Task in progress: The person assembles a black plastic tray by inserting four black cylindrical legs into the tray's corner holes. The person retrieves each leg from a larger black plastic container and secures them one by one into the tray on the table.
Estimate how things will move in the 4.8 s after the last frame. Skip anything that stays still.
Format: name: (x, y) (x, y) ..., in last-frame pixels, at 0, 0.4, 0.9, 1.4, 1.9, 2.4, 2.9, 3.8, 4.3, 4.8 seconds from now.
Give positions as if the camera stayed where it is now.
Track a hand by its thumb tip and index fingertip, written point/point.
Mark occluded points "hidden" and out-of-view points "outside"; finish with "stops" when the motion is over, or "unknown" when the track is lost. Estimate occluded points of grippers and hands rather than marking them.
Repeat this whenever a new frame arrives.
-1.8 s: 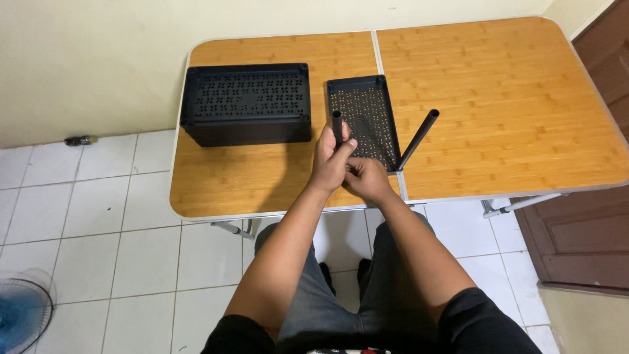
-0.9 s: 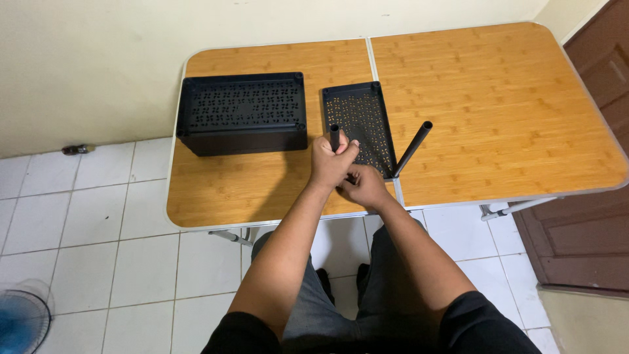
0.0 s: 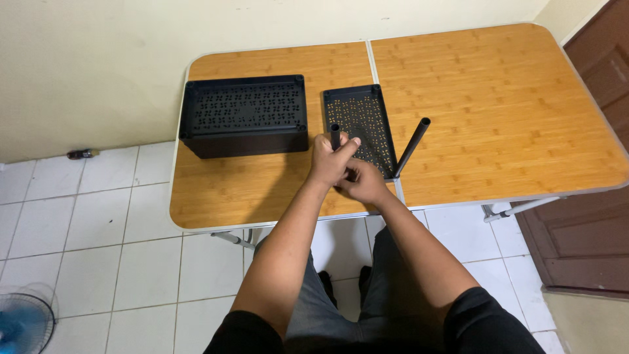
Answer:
left hand: (357, 140)/(341, 157) (356, 143)/(345, 155) (355, 142)/(342, 154) (347, 129)/(342, 128) (350, 134)/(340, 150) (349, 139)/(338, 149) (349, 140)/(337, 147) (350, 129)/(342, 131) (360, 128)/(344, 152) (354, 139)/(343, 151)

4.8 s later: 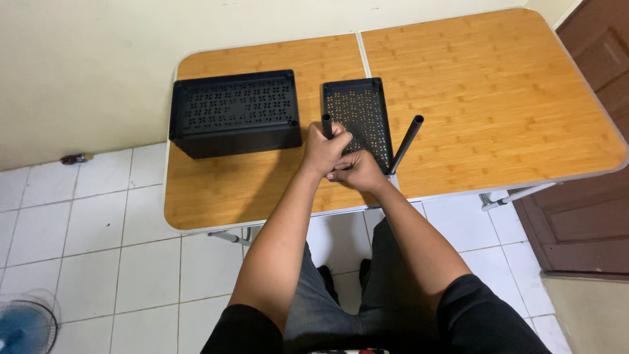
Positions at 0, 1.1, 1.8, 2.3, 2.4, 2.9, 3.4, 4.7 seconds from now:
left hand: (347, 134)/(336, 147) (348, 128)/(339, 144) (351, 132)/(336, 145) (351, 129)/(343, 143) (351, 129)/(343, 143) (345, 128)/(340, 134) (342, 136)/(342, 142) (340, 141)/(335, 153)

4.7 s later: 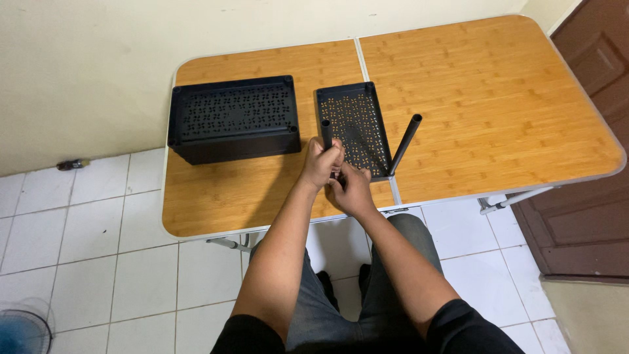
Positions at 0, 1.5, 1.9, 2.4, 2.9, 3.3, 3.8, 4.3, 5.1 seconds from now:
black cylindrical leg: (328, 147) (335, 148) (340, 144) (338, 159) (332, 174) (330, 169) (323, 163) (319, 158) (329, 198)
left hand: (337, 149)/(332, 161) (350, 148)/(336, 159) (348, 152)/(336, 157) (349, 152)/(341, 162) (342, 138)/(336, 135) (351, 139)/(337, 156) (346, 141)/(336, 158) (346, 146)/(333, 154) (333, 138)/(347, 144)
right hand: (331, 182)/(333, 170) (334, 181)/(335, 171) (331, 181)/(335, 173) (334, 182)/(337, 167) (337, 182)/(333, 174) (333, 185)/(331, 173) (333, 183)/(332, 174) (329, 181)/(335, 175) (339, 183)/(344, 177)

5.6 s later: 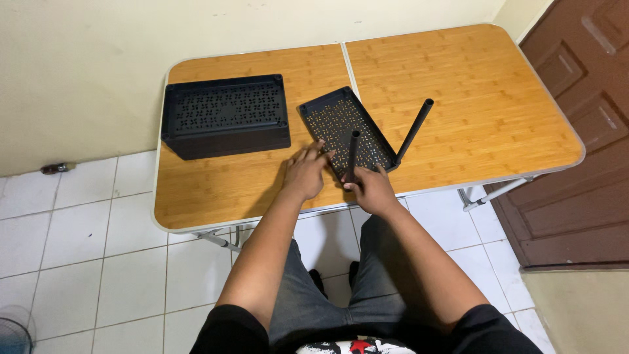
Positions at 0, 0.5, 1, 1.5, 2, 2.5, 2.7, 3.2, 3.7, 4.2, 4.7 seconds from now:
black perforated tray: (348, 136) (351, 143) (352, 150) (353, 155) (354, 159) (353, 155) (353, 153) (355, 146) (350, 148) (351, 145) (350, 141)
black cylindrical leg: (352, 158) (381, 167) (421, 152) (436, 136) (437, 122) (377, 58) stops
left hand: (315, 171)/(334, 151) (323, 173)/(339, 161) (343, 185)/(363, 177) (348, 192)/(359, 178) (321, 209)/(327, 192) (334, 206)/(332, 196) (343, 207)/(338, 196) (364, 203)/(356, 190) (351, 201)/(357, 190) (355, 196)/(339, 165) (358, 192)/(341, 164)
right hand: (347, 185)/(347, 180) (374, 192)/(369, 187) (407, 181)/(401, 174) (416, 167)/(410, 162) (418, 154)/(412, 147) (392, 148)/(417, 129) (373, 159)/(403, 138) (372, 171)/(392, 142) (378, 166)/(386, 137) (380, 159)/(384, 130) (379, 152)/(381, 124)

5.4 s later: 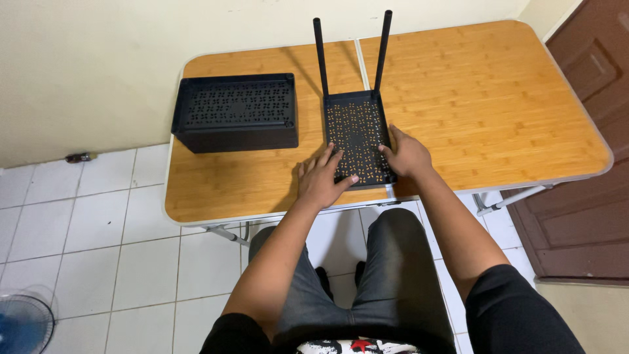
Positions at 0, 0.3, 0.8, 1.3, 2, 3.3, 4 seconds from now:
black cylindrical leg: hidden hidden hidden hidden hidden (237, 133) (240, 116)
left hand: (357, 180)/(339, 152) (354, 177)/(332, 147) (329, 177)/(303, 147) (287, 183)/(259, 152) (231, 171)/(207, 148) (210, 138)/(207, 125) (213, 126)/(200, 114)
right hand: (380, 147)/(394, 123) (383, 150)/(397, 124) (371, 155)/(386, 125) (332, 159)/(343, 128) (272, 151)/(280, 126) (273, 132)/(269, 130) (288, 111)/(283, 104)

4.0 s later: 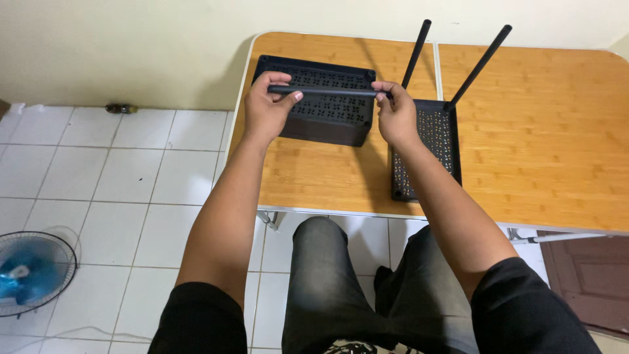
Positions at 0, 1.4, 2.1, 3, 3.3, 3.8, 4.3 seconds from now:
black cylindrical leg: (327, 91) (425, 104) (420, 148) (418, 154) (408, 153) (427, 159) (422, 157)
left hand: (299, 96)/(289, 80) (432, 84)/(431, 63) (434, 139)/(441, 122) (432, 149)/(438, 131) (423, 153)/(429, 139) (431, 151)/(435, 144) (429, 157)/(431, 147)
right hand: (378, 96)/(373, 87) (424, 162)/(429, 150) (404, 184)/(411, 174) (401, 188)/(408, 178) (396, 191)/(407, 181) stops

